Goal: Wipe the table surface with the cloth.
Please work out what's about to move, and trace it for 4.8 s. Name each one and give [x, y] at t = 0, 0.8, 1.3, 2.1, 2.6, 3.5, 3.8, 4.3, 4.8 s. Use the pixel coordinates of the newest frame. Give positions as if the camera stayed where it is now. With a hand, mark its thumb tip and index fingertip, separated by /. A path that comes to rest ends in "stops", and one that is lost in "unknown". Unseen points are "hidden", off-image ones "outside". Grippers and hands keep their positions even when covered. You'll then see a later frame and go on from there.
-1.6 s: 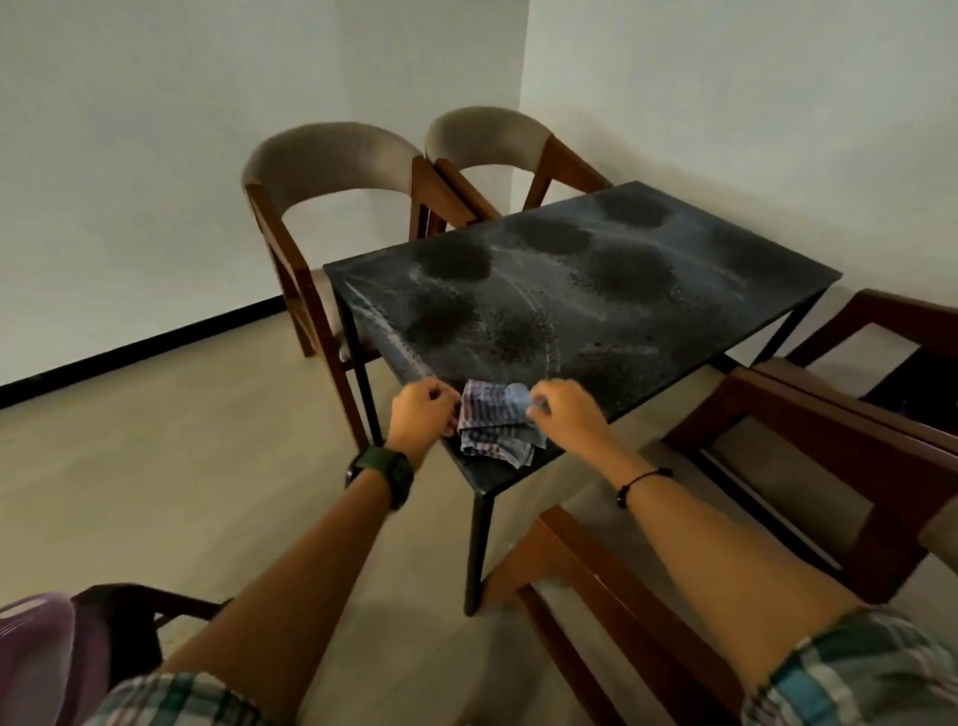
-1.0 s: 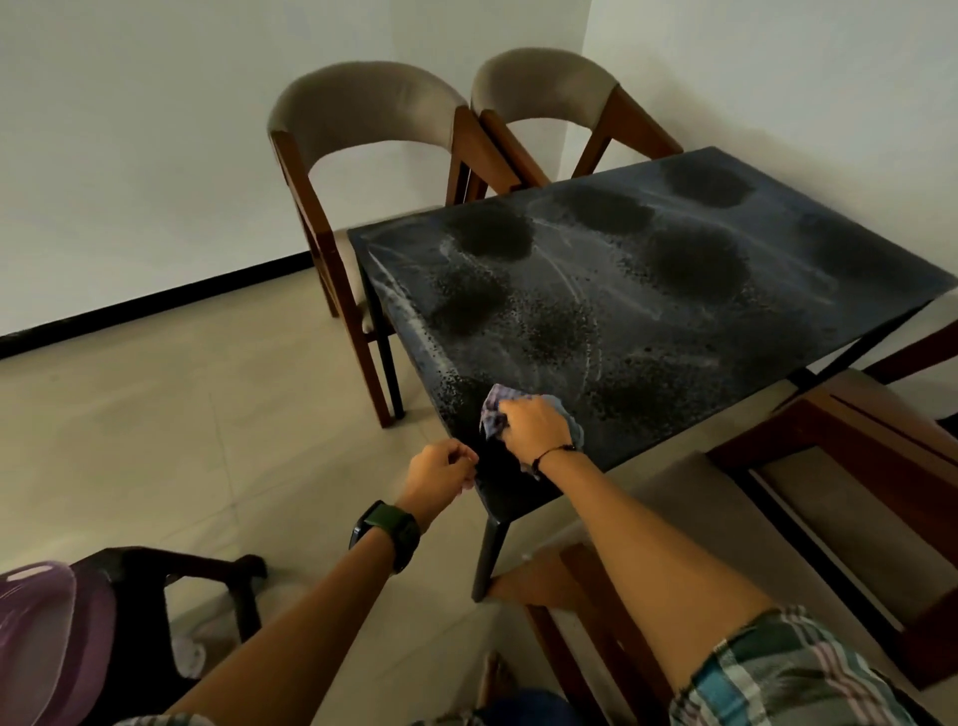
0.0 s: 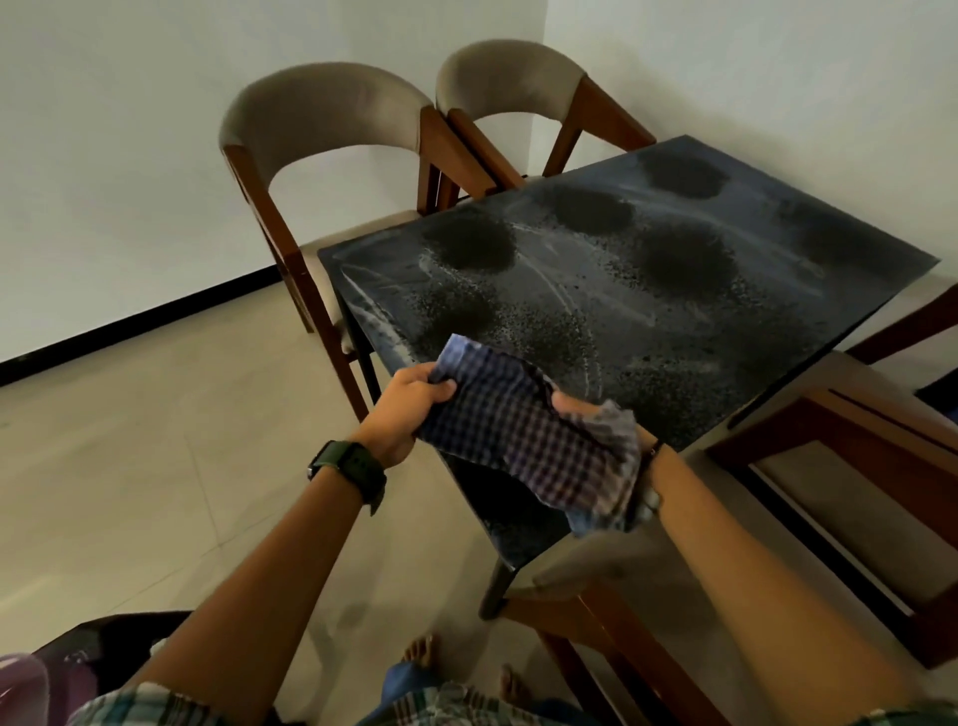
purple checkered cloth: [531, 434] [595, 415] [504, 484] [511, 455] [487, 471] [639, 393] [520, 500] [445, 395] [423, 367]
left hand: [452, 384]/[475, 380] [473, 350]/[478, 346] [438, 418]/[460, 417] [428, 406]/[451, 390] [430, 410]/[453, 395] [458, 423]/[478, 407] [485, 410]/[507, 399] [442, 408]/[470, 389] [386, 368]/[406, 351]
right hand: [534, 408]/[549, 418] [585, 363]/[589, 393] [499, 496]/[504, 472] [501, 490]/[484, 460] [457, 504]/[443, 467] [599, 404]/[609, 373] [481, 544]/[476, 493] [421, 417]/[407, 386] [399, 386]/[390, 358]

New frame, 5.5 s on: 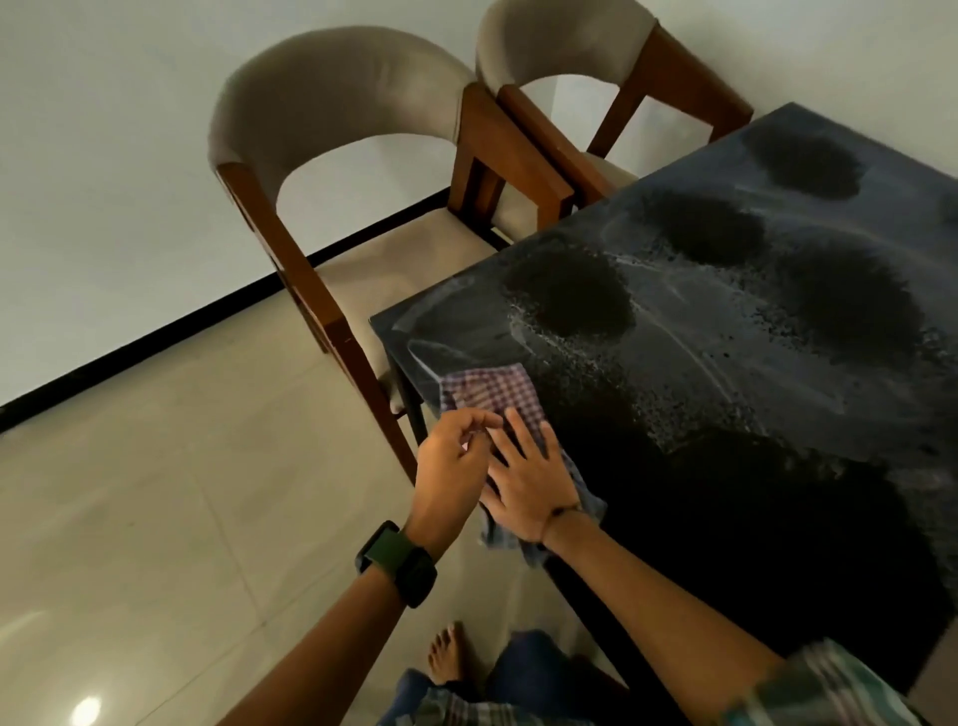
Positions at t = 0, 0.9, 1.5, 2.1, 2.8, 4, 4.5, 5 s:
purple checkered cloth: [509, 454] [456, 342] [407, 331] [417, 341] [480, 378] [788, 487] [609, 346] [786, 454]
left hand: [476, 431]/[502, 421] [420, 378]/[445, 359] [391, 317]/[410, 302] [381, 282]/[400, 270] [436, 267]/[452, 261] [545, 244]/[563, 236] [582, 256]/[599, 258] [647, 324]/[667, 324]
right hand: [479, 488]/[474, 444] [432, 359]/[425, 326] [391, 353]/[381, 336] [371, 349]/[375, 336] [450, 399]/[457, 365] [752, 456]/[805, 453] [584, 337]/[610, 315] [744, 426]/[796, 417]

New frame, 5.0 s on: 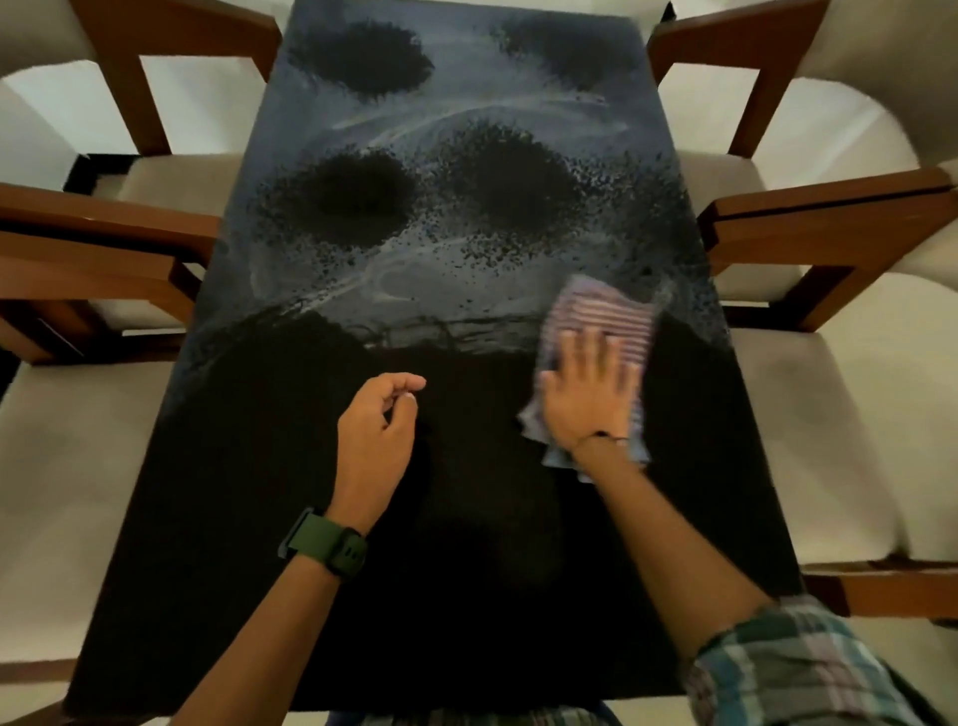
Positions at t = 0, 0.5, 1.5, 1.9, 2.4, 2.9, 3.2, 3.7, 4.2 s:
purple checkered cloth: [593, 371] [698, 353] [737, 521] [669, 257] [649, 340] [555, 373] [610, 258] [549, 284] [431, 395]
left hand: [408, 391]/[426, 379] [518, 379]/[539, 367] [623, 337]/[644, 330] [594, 342]/[617, 328] [566, 329]/[587, 318] [522, 311]/[539, 299] [494, 320]/[509, 303] [466, 320]/[482, 300] [367, 300]/[377, 285]
right hand: [549, 376]/[573, 332] [669, 351]/[681, 311] [692, 552]/[694, 493] [635, 264]/[642, 231] [615, 352]/[614, 306] [523, 400]/[515, 352] [569, 260]/[585, 225] [518, 296]/[518, 255] [370, 420]/[393, 375]

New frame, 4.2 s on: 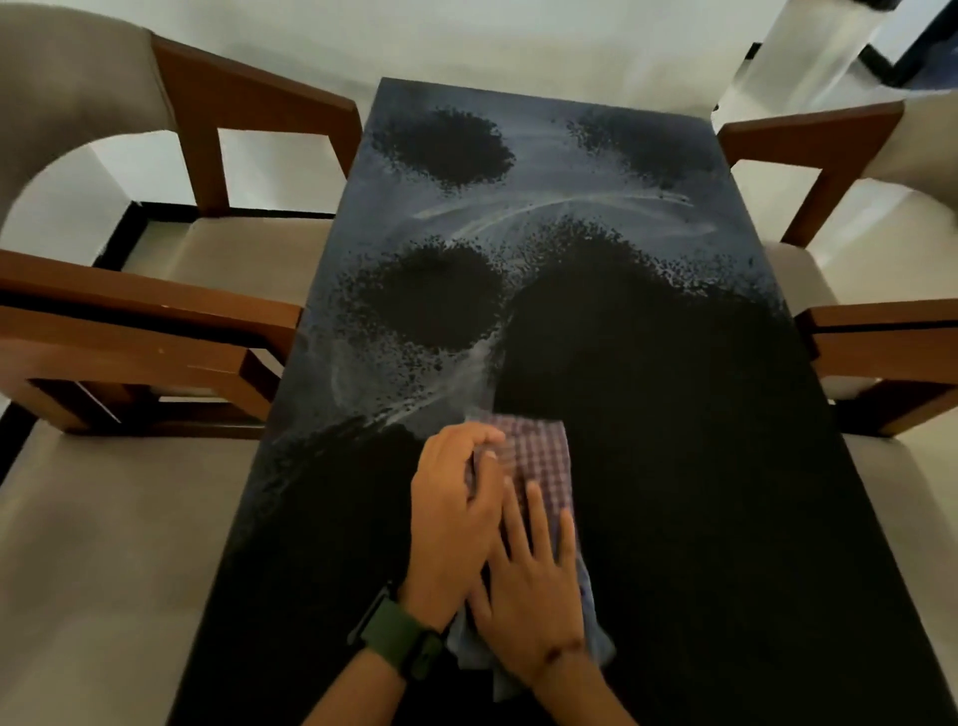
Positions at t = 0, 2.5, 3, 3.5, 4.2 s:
purple checkered cloth: [527, 531] [292, 533] [285, 488] [330, 364] [308, 469]
left hand: [491, 448]/[510, 436] [176, 536]/[202, 501] [113, 596]/[126, 561] [171, 567]/[173, 541] [153, 552]/[191, 524]
right hand: [459, 562]/[480, 501] [210, 613]/[233, 504] [205, 536]/[261, 455] [277, 380]/[305, 327] [238, 498]/[276, 423]

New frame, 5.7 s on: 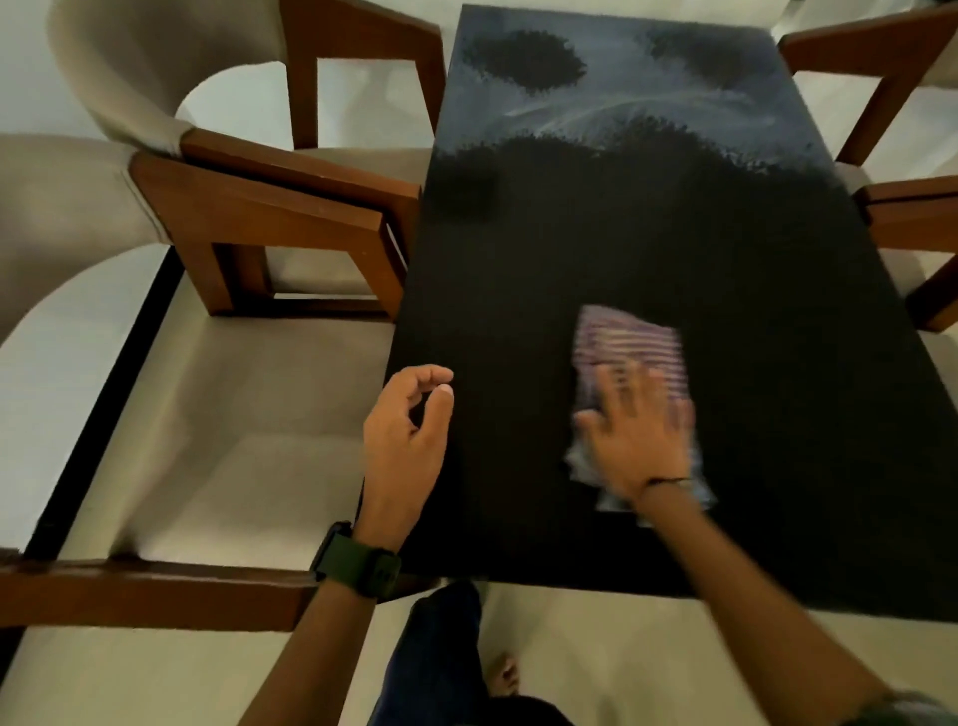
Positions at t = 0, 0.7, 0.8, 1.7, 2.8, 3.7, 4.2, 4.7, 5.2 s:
purple checkered cloth: [633, 404] [425, 483] [483, 471] [747, 488] outside [908, 357] [893, 394] [822, 253] [801, 172]
left hand: [445, 387]/[453, 372] [341, 400]/[370, 397] [358, 400]/[384, 394] [551, 470]/[568, 466] [747, 349]/[768, 353] outside [856, 300]/[873, 298] [780, 210]/[794, 210] [781, 173]/[792, 174]
right hand: [582, 410]/[603, 362] [377, 520]/[384, 454] [444, 497]/[448, 437] [697, 487]/[721, 443] outside [862, 361]/[877, 324] [845, 405]/[828, 377] [782, 251]/[800, 217] [763, 168]/[783, 138]

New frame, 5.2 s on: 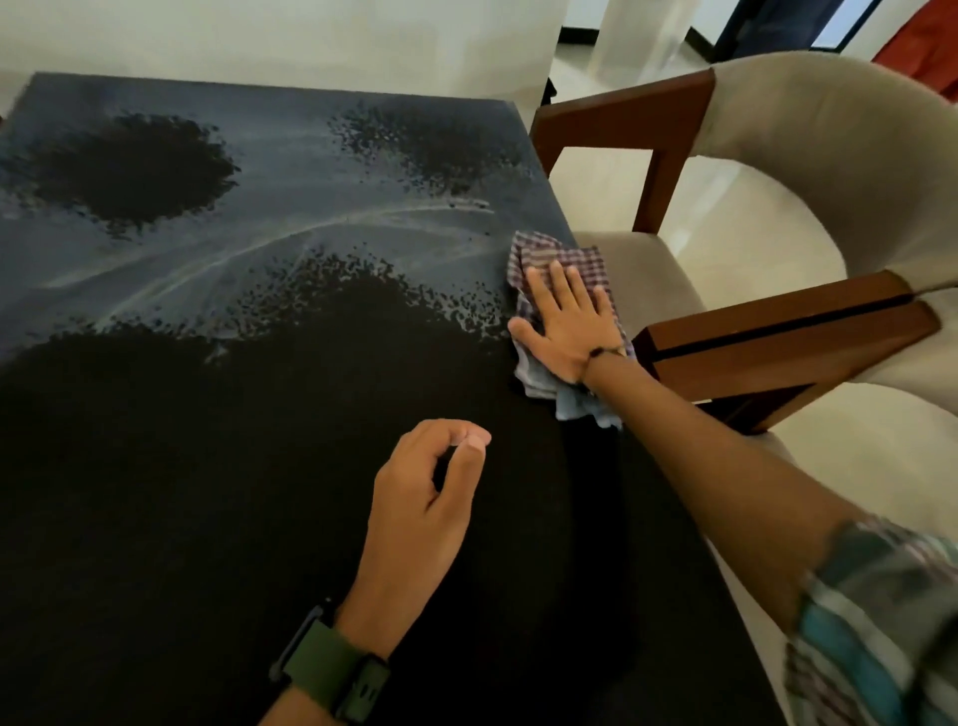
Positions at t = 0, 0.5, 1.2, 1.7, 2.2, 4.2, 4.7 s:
purple checkered cloth: [566, 319] [603, 539] [482, 586] [344, 352] [235, 366] hidden outside
left hand: [476, 436]/[500, 429] [475, 375]/[497, 372] [404, 381]/[432, 380] [227, 455]/[287, 431] outside/[15, 529] outside unknown
right hand: [514, 320]/[535, 268] [554, 591]/[552, 495] [462, 702]/[403, 572] [270, 371]/[299, 304] [155, 380]/[178, 310] unknown

